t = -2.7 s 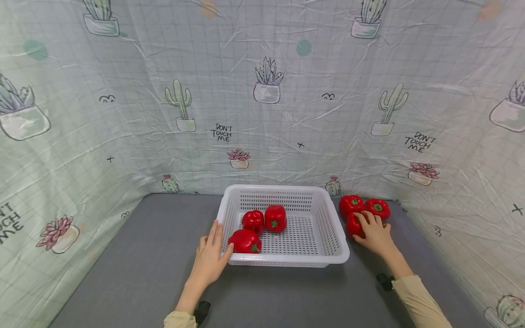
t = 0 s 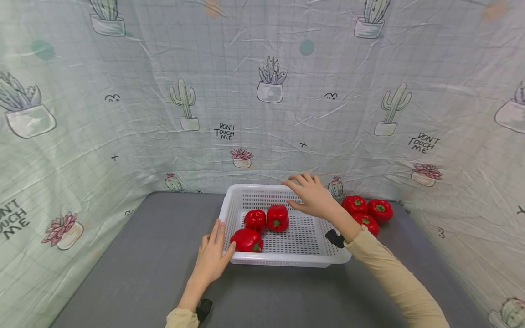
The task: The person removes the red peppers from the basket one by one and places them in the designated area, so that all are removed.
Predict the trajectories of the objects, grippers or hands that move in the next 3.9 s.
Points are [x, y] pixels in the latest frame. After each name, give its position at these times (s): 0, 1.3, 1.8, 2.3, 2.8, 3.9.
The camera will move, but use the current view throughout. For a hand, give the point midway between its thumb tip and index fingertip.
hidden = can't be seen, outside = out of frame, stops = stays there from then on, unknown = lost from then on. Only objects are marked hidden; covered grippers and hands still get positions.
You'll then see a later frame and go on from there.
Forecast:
right hand: [283, 194] [273, 218] [276, 222] [275, 224] [278, 224] [284, 224]

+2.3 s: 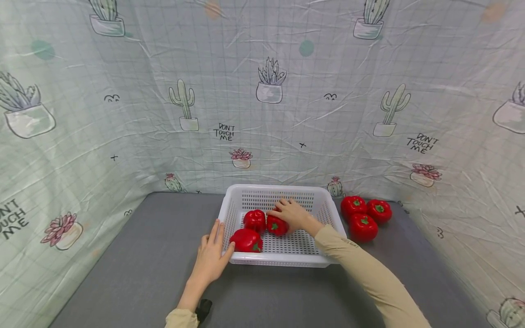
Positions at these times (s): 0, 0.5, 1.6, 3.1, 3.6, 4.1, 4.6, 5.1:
red bell pepper: [277, 223] [280, 224] [286, 223] [328, 232] [349, 233] [371, 235] [391, 239] [399, 236]
right hand: [274, 225] [277, 224] [283, 224] [325, 237] [349, 241] [371, 241] [390, 240] [396, 236]

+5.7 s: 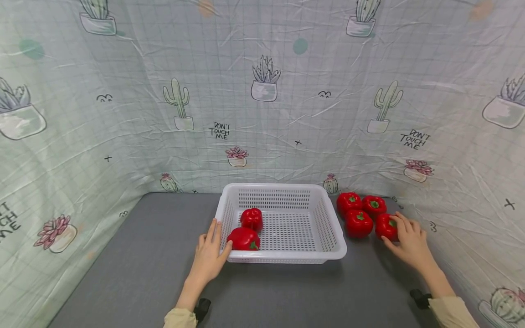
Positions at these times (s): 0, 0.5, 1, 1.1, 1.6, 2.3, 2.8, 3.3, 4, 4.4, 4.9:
right hand: [387, 229] [383, 230] [384, 232] [385, 232] [383, 228] [380, 225] [362, 215] [339, 208] [288, 206] [271, 209] [261, 213]

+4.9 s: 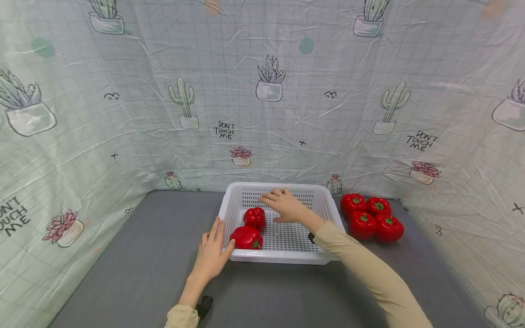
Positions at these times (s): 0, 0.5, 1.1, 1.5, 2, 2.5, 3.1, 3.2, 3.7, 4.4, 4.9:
red bell pepper: [254, 219] [254, 219] [258, 220] [261, 222] [266, 222] [270, 221] [278, 217] [280, 217] [293, 220] [310, 225] [326, 229]
right hand: [264, 212] [255, 222] [256, 224] [256, 226] [263, 225] [266, 224] [272, 223] [274, 222] [285, 226] [308, 229] [324, 230]

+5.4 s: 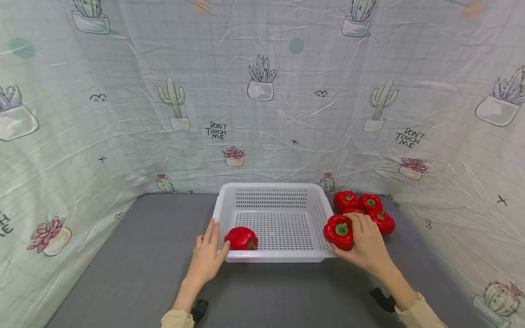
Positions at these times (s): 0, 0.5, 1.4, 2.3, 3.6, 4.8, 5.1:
red bell pepper: [340, 232] [363, 238] [366, 242] [364, 243] [364, 244] [366, 241] [367, 240]
right hand: [339, 232] [361, 236] [367, 242] [364, 243] [364, 246] [335, 222] [314, 218]

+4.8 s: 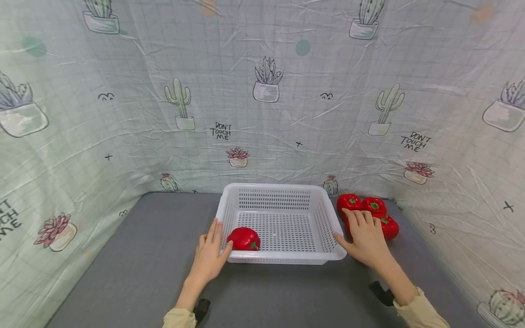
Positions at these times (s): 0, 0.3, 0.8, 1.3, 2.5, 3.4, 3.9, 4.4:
right hand: [338, 225] [317, 220] [283, 215] [262, 224] [248, 245] [247, 243] stops

